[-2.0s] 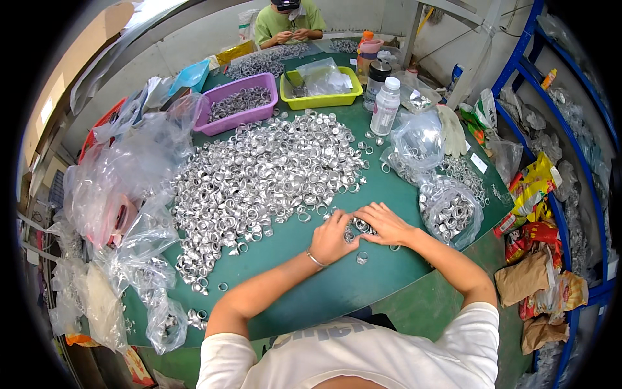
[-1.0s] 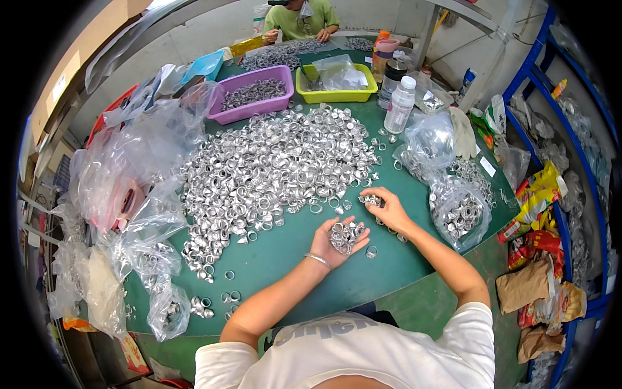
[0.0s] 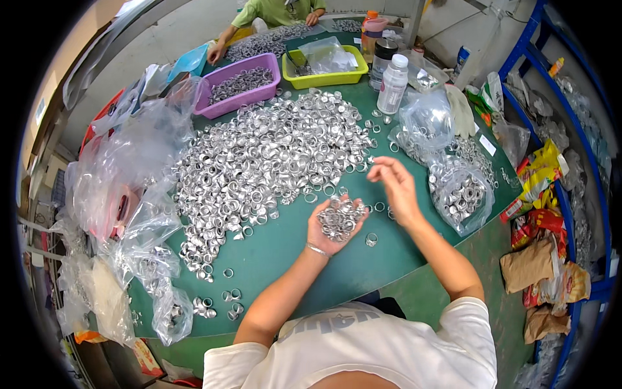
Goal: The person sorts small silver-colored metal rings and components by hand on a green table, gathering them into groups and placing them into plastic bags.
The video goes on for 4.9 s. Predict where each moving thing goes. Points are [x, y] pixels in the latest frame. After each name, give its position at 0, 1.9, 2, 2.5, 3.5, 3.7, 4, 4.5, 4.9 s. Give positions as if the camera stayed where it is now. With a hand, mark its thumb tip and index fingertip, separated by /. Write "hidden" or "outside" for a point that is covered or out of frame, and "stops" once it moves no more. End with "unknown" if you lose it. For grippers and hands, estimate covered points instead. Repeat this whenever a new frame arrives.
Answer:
large handful of silver rings: [340, 220] [322, 239] [323, 238] [338, 227] [434, 133] hidden hidden hidden hidden
left hand: [326, 199]/[341, 194] [307, 220]/[324, 214] [307, 220]/[324, 214] [321, 211]/[337, 200] [433, 106]/[434, 112] [426, 111]/[425, 109] [291, 204]/[284, 186] [254, 313]/[224, 307] [259, 310]/[229, 300]
right hand: [379, 169]/[370, 161] [349, 207]/[349, 196] [350, 203]/[352, 191] [347, 189]/[348, 185] [442, 113]/[433, 117] [435, 114]/[430, 114] [331, 190]/[325, 178] [262, 272]/[246, 260] [248, 273]/[236, 263]

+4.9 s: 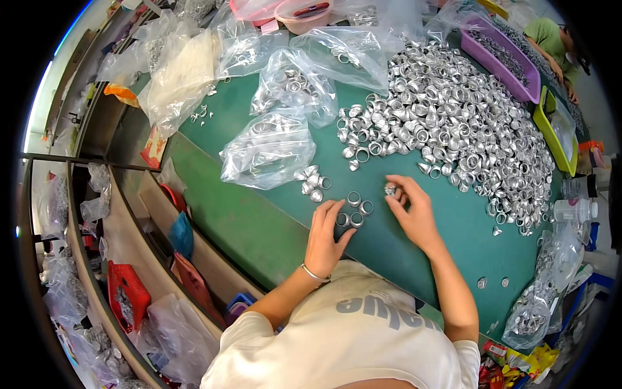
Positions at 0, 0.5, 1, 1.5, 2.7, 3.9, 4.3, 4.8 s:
small group of silver rings: [354, 210] [366, 213] [359, 209] [357, 220] [330, 205] [357, 205] [353, 202] [342, 199]
silver ring: [391, 189] [579, 276] hidden hidden hidden hidden hidden hidden
left hand: [354, 232]/[346, 199] [366, 229]/[363, 193] [350, 231]/[357, 197] [338, 253]/[348, 232] [329, 188]/[345, 181] [375, 206]/[378, 179] [377, 203]/[380, 179] [378, 201]/[373, 179]
right hand: [392, 199]/[392, 179] [573, 264]/[580, 265] [391, 241]/[392, 201] [355, 242]/[349, 206] [394, 233]/[388, 230] [386, 200]/[383, 186] [390, 190]/[386, 184] [382, 189]/[376, 179]

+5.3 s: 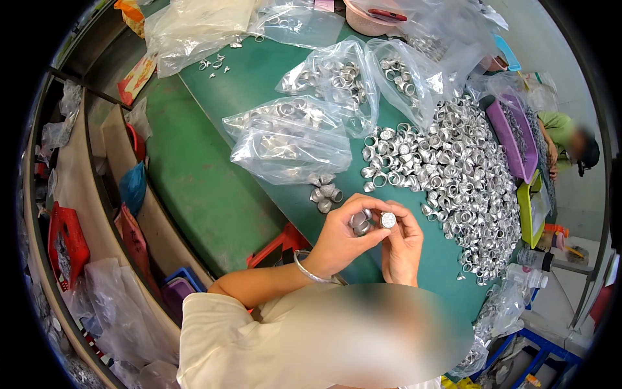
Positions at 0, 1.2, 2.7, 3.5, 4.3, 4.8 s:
small group of silver rings: [361, 223] [372, 242] [367, 242] [369, 222] hidden hidden
clear bag with a few rings: [402, 80] [408, 84] [409, 93] [416, 96] stops
round-faced silver signet ring: hidden hidden hidden hidden [440, 228] [432, 260]
left hand: [385, 232]/[387, 210] [384, 243]/[390, 232] [380, 244]/[387, 231] [382, 228]/[386, 209] [434, 230]/[446, 208] [412, 254]/[431, 238]
right hand: [386, 218]/[383, 208] [397, 86]/[405, 77] [406, 79]/[405, 81] [423, 118]/[412, 120] [452, 221]/[438, 218] [436, 267]/[437, 258]

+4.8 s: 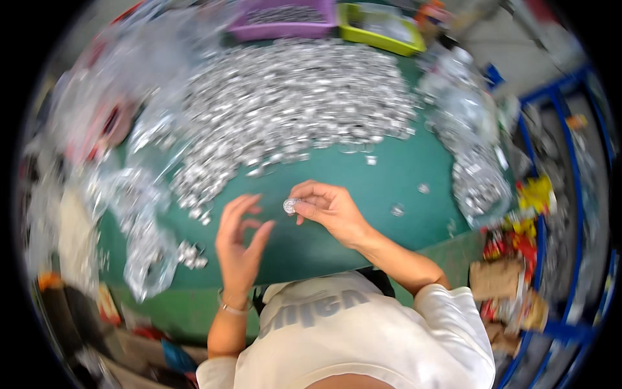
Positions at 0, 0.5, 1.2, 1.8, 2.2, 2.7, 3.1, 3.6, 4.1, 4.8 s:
cluster of domed silver rings: [191, 256] [191, 256] [191, 256] [191, 256] [191, 256] [191, 256] [194, 256] [201, 261] [207, 277] [203, 289]
full clear bag of rings: [481, 190] [481, 190] [490, 185] [476, 179] [488, 173] [484, 178] stops
left hand: [269, 225]/[260, 200] [287, 232]/[287, 212] [473, 169]/[473, 156] [466, 154]/[466, 143] [467, 164]/[471, 141] [232, 266]/[207, 254] [210, 268]/[185, 255] [213, 270]/[191, 260] [200, 258]/[211, 246] [186, 273]/[200, 268]
right hand: [301, 206]/[296, 197] [488, 202]/[494, 196] [507, 198]/[502, 192] [497, 196]/[505, 188] [481, 192]/[491, 180] [304, 248]/[290, 238] [212, 264]/[183, 234] [207, 256]/[192, 244] [214, 279]/[198, 268] [151, 206]/[144, 182]

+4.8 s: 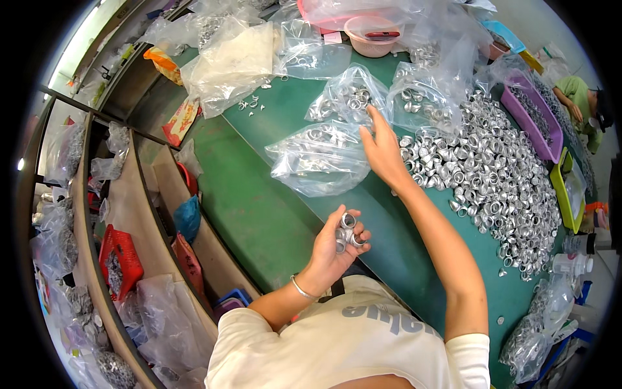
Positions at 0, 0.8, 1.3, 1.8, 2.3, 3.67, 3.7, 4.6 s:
cluster of domed silver rings: [347, 233] [325, 219] [307, 164] hidden hidden hidden hidden hidden
loose batch of silver rings: hidden hidden hidden [433, 177] [444, 180] [449, 223] [449, 223] [442, 220]
left hand: [340, 205]/[355, 215] [314, 197]/[330, 185] [286, 157]/[298, 143] [387, 208]/[388, 180] [428, 200]/[436, 178] [420, 259]/[441, 246] [422, 256]/[443, 242] [425, 254]/[446, 244]
right hand: [362, 129]/[371, 108] [346, 151]/[342, 139] [335, 138]/[334, 131] [437, 187]/[443, 173] [446, 195]/[458, 178] [451, 258]/[464, 242] [453, 260]/[467, 244] [479, 271]/[482, 266]

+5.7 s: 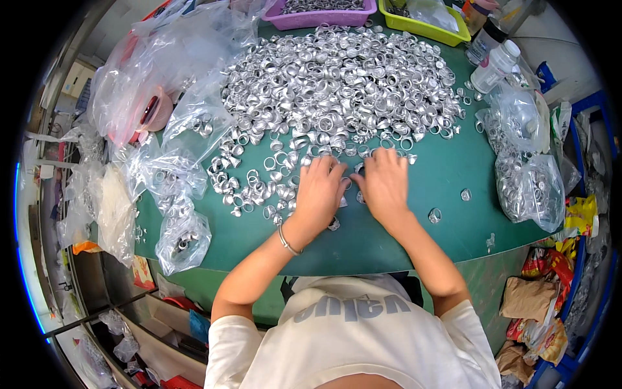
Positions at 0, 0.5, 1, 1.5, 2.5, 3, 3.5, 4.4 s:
silver signet ring: hidden [412, 211] [413, 227] hidden hidden hidden hidden hidden
silver signet ring: hidden hidden [388, 210] [458, 199] hidden hidden hidden hidden
left hand: [344, 184]/[344, 168] [339, 190]/[340, 183] [386, 210]/[386, 198] [442, 226]/[457, 204] [375, 183]/[377, 164] [383, 195]/[384, 178] [371, 195]/[373, 178] [385, 208]/[394, 184]
right hand: [360, 172]/[366, 165] [407, 222]/[408, 199] [415, 237]/[417, 221] [449, 217]/[457, 203] [432, 219]/[437, 213] [440, 187]/[449, 172] [409, 177]/[399, 177] [412, 165]/[413, 159]

